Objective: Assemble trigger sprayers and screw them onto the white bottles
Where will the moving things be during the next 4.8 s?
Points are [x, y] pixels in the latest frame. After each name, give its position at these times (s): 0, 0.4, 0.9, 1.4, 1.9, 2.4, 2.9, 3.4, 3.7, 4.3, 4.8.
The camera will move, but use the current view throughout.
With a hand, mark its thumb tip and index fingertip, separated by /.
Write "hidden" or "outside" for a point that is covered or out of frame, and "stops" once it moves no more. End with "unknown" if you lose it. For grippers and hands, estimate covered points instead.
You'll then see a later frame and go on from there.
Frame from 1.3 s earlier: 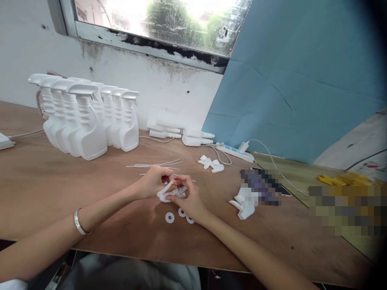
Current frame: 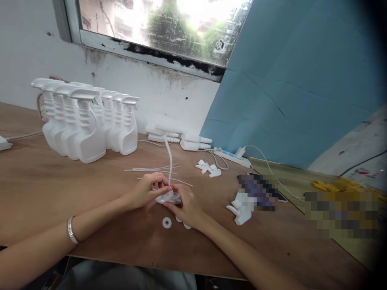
white trigger sprayer head: [169, 197] [169, 197] [169, 197] [169, 198] [169, 197] [169, 197] [170, 199] [170, 194] [170, 194] [171, 195] [173, 189]
thin translucent dip tube: [171, 161] [168, 157] [168, 157] [169, 157] [171, 159] [169, 157] [169, 158] [169, 155] [169, 155] [169, 155] [187, 154]
left hand: [171, 188]/[169, 190] [170, 189]/[168, 190] [171, 189]/[168, 192] [171, 190]/[168, 193] [171, 198]/[167, 194] [170, 198]/[166, 194] [170, 197]/[166, 194] [168, 194]/[166, 188] [169, 196]/[166, 190] [168, 197]/[166, 193] [165, 175]/[166, 174]
right hand: [167, 204]/[169, 189] [167, 203]/[168, 189] [167, 203]/[167, 189] [167, 203]/[168, 190] [167, 203]/[168, 191] [168, 202]/[168, 189] [184, 187]/[178, 180] [170, 201]/[170, 186] [170, 201]/[170, 190] [171, 200]/[170, 192] [171, 195]/[175, 188]

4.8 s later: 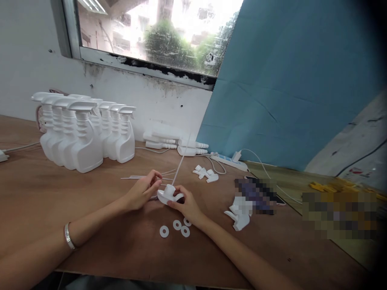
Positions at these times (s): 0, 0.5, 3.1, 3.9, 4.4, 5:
white trigger sprayer head: [169, 196] [174, 192] [222, 176] [222, 175] [195, 180] [195, 189]
thin translucent dip tube: [182, 160] [194, 155] [185, 160] [184, 162] [180, 183] hidden
white plastic bottle: [159, 137] [159, 137] [122, 162] [132, 171] [140, 177] [144, 185]
left hand: [161, 182]/[163, 181] [157, 146]/[159, 144] [106, 153]/[108, 158] unknown
right hand: [168, 202]/[172, 194] [173, 195]/[177, 190] [225, 171]/[223, 170] [223, 171]/[222, 169] [187, 186]/[192, 175] [183, 192]/[185, 187]

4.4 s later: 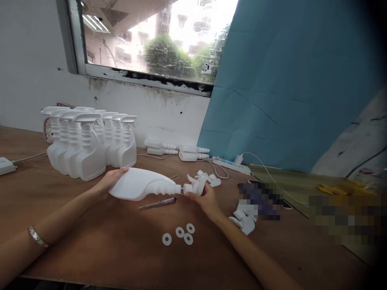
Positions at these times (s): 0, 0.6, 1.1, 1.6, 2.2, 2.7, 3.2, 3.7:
white trigger sprayer head: [197, 186] [197, 196] [192, 197] [195, 195] [193, 200] [193, 197] stops
white plastic bottle: [142, 184] [147, 192] stops
left hand: [133, 168]/[133, 174] [137, 176]/[137, 184] [136, 175]/[137, 182] stops
right hand: [189, 192]/[194, 181] [185, 199]/[187, 194] [182, 201]/[184, 193] [185, 191]/[185, 193] [183, 203]/[185, 195] [183, 196]/[185, 192] [185, 193]/[186, 191] [183, 196]/[187, 189]

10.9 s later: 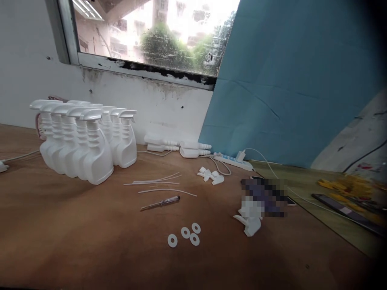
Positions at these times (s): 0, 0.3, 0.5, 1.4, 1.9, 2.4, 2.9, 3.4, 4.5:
white trigger sprayer head: [250, 226] [250, 226] [250, 226] [212, 196] [204, 198] [202, 197] [169, 206] [169, 214] [166, 213]
white trigger sprayer head: [251, 209] [251, 209] [251, 209] [220, 186] [220, 189] stops
white ring gasket: [172, 240] [172, 240] [172, 240] [172, 240] [172, 232] [173, 235] [174, 202] [173, 213] [169, 210]

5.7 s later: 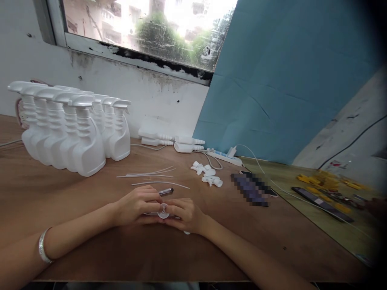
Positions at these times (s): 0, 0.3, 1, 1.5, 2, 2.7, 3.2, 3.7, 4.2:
thin translucent dip tube: [161, 182] [161, 182] [161, 182] [161, 182] [161, 182] [155, 183] [204, 178] [199, 174] [203, 172]
left hand: [162, 220]/[165, 216] [162, 217]/[163, 214] [161, 214]/[161, 212] stops
right hand: [164, 222]/[160, 212] [164, 218]/[162, 212] [163, 216]/[164, 214] [164, 219]/[167, 200] [181, 186]/[178, 183] [184, 184]/[180, 184] [169, 198]/[169, 198] [168, 198]/[167, 201] [165, 199]/[166, 204]

